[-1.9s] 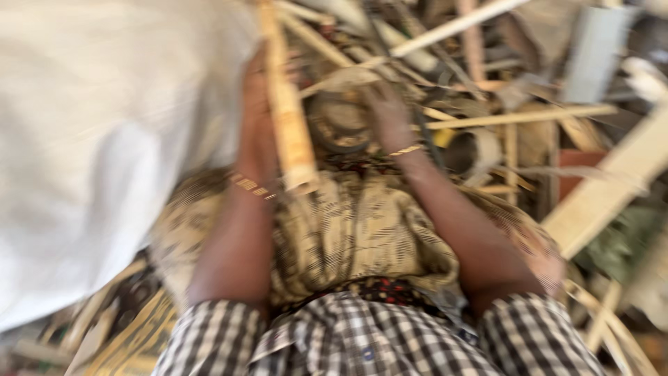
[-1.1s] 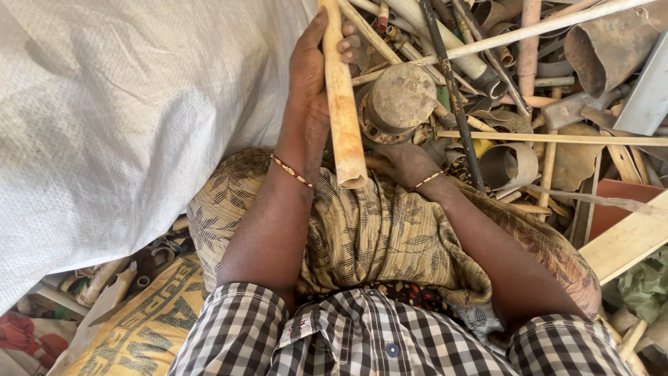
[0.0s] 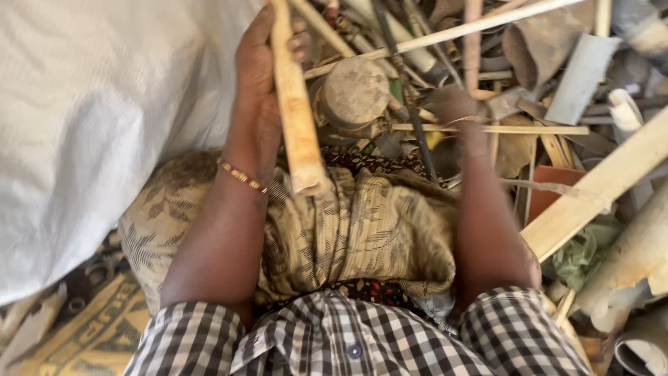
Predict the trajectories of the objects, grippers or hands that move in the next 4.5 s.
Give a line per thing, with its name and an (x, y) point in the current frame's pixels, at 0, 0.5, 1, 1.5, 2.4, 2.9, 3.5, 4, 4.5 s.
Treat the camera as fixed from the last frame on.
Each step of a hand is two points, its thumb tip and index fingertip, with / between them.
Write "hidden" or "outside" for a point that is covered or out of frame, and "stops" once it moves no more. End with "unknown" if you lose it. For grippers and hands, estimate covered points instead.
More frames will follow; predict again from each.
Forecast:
bent yellowed plastic pipe: (291, 89) (311, 77) (300, 37) (298, 27) (329, 10) outside outside outside outside
long flat cream plastic strip: (493, 128) (486, 126) (559, 116) (490, 345) (455, 312) (557, 190) (527, 97) (543, 108) (575, 91)
left hand: (270, 5)/(289, 6) outside outside/(296, 1) (285, 9)/(300, 15) (364, 2)/(378, 17) (371, 13)/outside outside outside outside
right hand: (433, 114)/(437, 116) (481, 131)/(477, 122) (551, 115)/(550, 115) (493, 336)/(510, 315) (449, 284)/(440, 256) (519, 154)/(537, 147) (508, 72)/(512, 72) (515, 97)/(510, 91) (551, 67)/(546, 79)

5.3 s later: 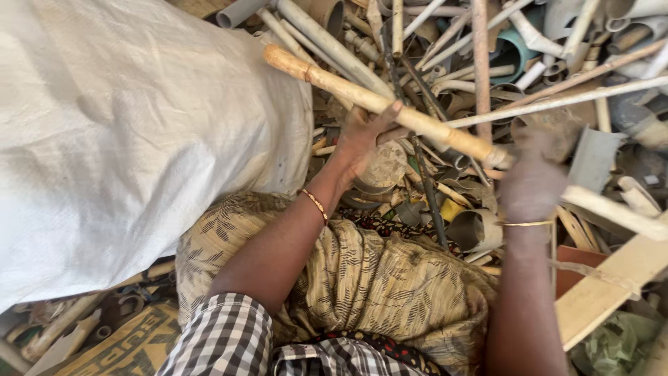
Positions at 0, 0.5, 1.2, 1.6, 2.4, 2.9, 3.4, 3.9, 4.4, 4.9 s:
bent yellowed plastic pipe: (371, 101) (356, 89) (354, 92) (359, 94) (362, 92) (372, 94) (377, 90) (371, 98) stops
long flat cream plastic strip: (564, 190) (578, 183) (551, 147) (563, 158) (565, 144) (582, 157) (595, 153) (577, 153) (579, 156) (587, 152)
left hand: (395, 103)/(392, 98) (394, 95)/(390, 90) (385, 97)/(382, 90) (388, 95)/(388, 93) (383, 93)/(383, 87) (394, 99)/(392, 91) (401, 100)/(401, 88) (400, 106)/(401, 93) (402, 110)/(401, 101) (352, 79)/(374, 84)
right hand: (533, 154)/(538, 151) (540, 159)/(551, 150) (591, 153)/(573, 144) (597, 162)/(589, 157) (632, 162)/(611, 151) (632, 160)/(608, 160) (614, 151)/(589, 149) (622, 155)/(596, 151) (597, 155)/(574, 155) (652, 160)/(622, 161)

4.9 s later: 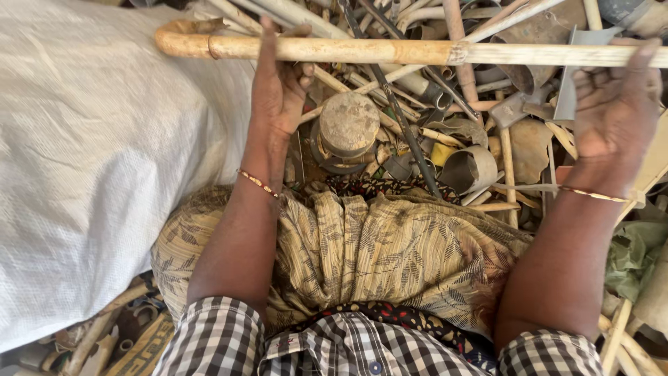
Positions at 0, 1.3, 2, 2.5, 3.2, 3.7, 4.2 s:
bent yellowed plastic pipe: (303, 49) (312, 39) (306, 38) (218, 21) (280, 25) (305, 47) (275, 51)
long flat cream plastic strip: (558, 55) (528, 69) (526, 65) (647, 77) (602, 70) (588, 70) (593, 67)
left hand: (270, 33)/(302, 33) (313, 39)/(312, 22) (298, 23)/(313, 26) (270, 13)/(276, 25) (317, 47)/(309, 62) (323, 70)/(310, 72) (313, 63)/(296, 61)
right hand: (632, 46)/(599, 56) (555, 56)/(539, 72) (565, 61)/(547, 69) outside outside/(651, 82) outside/(644, 56) outside/(634, 56)

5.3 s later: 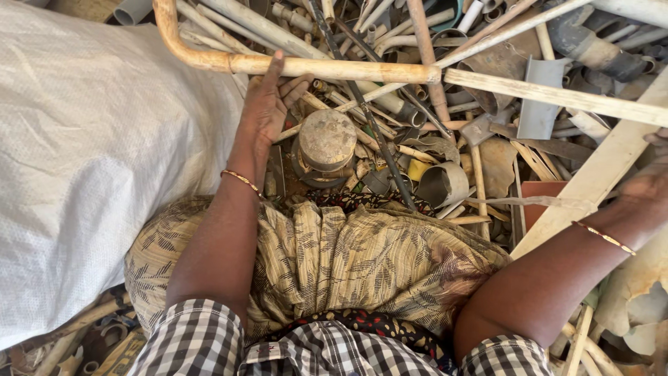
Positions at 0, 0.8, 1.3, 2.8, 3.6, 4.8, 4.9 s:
bent yellowed plastic pipe: (297, 67) (300, 66) (304, 65) (320, 74) (311, 66) (299, 62) (305, 62)
long flat cream plastic strip: (574, 99) (577, 96) (571, 87) (521, 92) (517, 86) (539, 89) (541, 93)
left hand: (280, 56)/(293, 64) (277, 55)/(292, 64) (289, 56)/(305, 62) (311, 70)/(317, 68) (300, 63)/(312, 61) (293, 51)/(301, 50) (298, 55)/(303, 53)
right hand: outside outside/(659, 127) (609, 83)/(600, 84) (545, 81)/(528, 84) (541, 80)/(520, 86) (555, 81)/(540, 86) (552, 86)/(533, 90)

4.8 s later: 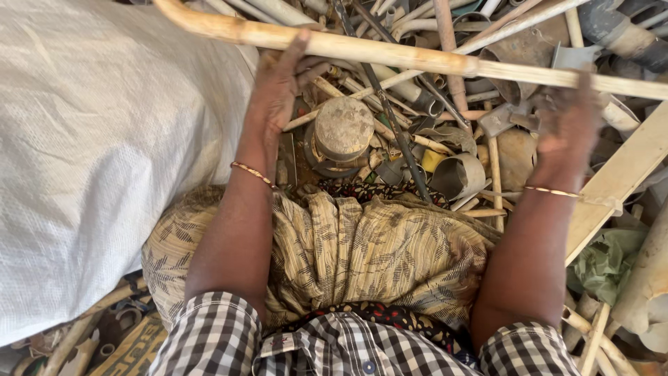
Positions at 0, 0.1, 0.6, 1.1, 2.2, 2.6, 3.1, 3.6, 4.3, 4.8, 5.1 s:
bent yellowed plastic pipe: (318, 44) (325, 44) (335, 48) (334, 57) (318, 48) (321, 54) (323, 62) (323, 70) (328, 66) (332, 67) (320, 65)
long flat cream plastic strip: (564, 78) (565, 82) (550, 75) (549, 72) (569, 68) (590, 71) (559, 79) (532, 79) (534, 81) (549, 89) (539, 90)
left hand: (314, 31)/(320, 31) (318, 36)/(323, 34) (325, 39)/(331, 43) (320, 42)/(312, 41) (301, 31)/(316, 34) (305, 43)/(304, 40) (316, 58)/(313, 48) (297, 42)/(308, 59) (317, 55)/(309, 48) (319, 57)/(315, 52) (305, 52)/(298, 41)
right hand: (582, 70)/(564, 75) (579, 75)/(556, 79) (564, 63)/(544, 71) (557, 60)/(524, 67) (551, 62)/(530, 70) (573, 63)/(553, 67) (554, 68)/(535, 69) (549, 73)/(535, 80) (544, 68)/(525, 76) (554, 82)/(534, 83) (525, 90)/(525, 82)

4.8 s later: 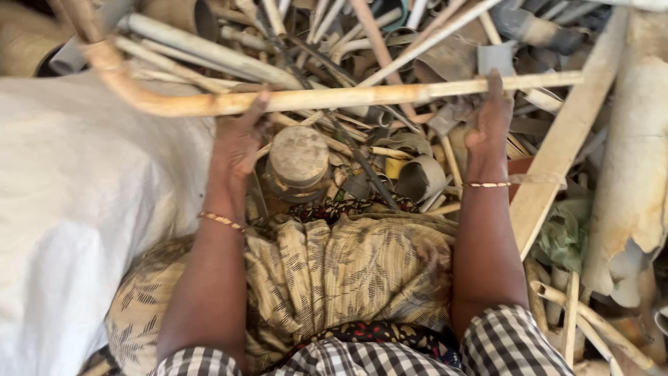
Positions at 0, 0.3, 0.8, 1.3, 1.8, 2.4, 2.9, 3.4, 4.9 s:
bent yellowed plastic pipe: (277, 101) (264, 101) (260, 113) (244, 108) (247, 110) (252, 104) (167, 98) (207, 91) (235, 105)
long flat cream plastic strip: (480, 86) (474, 87) (429, 94) (452, 90) (452, 87) (435, 89) (537, 99) (501, 94) (474, 78)
left hand: (261, 96)/(258, 90) (246, 93)/(239, 83) (243, 103)/(233, 97) (232, 95)/(228, 92) (231, 95)/(231, 95) (218, 97)/(223, 92) (218, 79)/(211, 79) (258, 91)/(238, 99) (258, 123)/(239, 111)
right hand: (483, 78)/(466, 82) (461, 89)/(460, 81) (443, 83)/(429, 90) (456, 78)/(440, 88) (449, 79)/(432, 87) (457, 95)/(446, 99) (600, 105)/(584, 103) (566, 92)/(542, 99) (598, 95)/(575, 89)

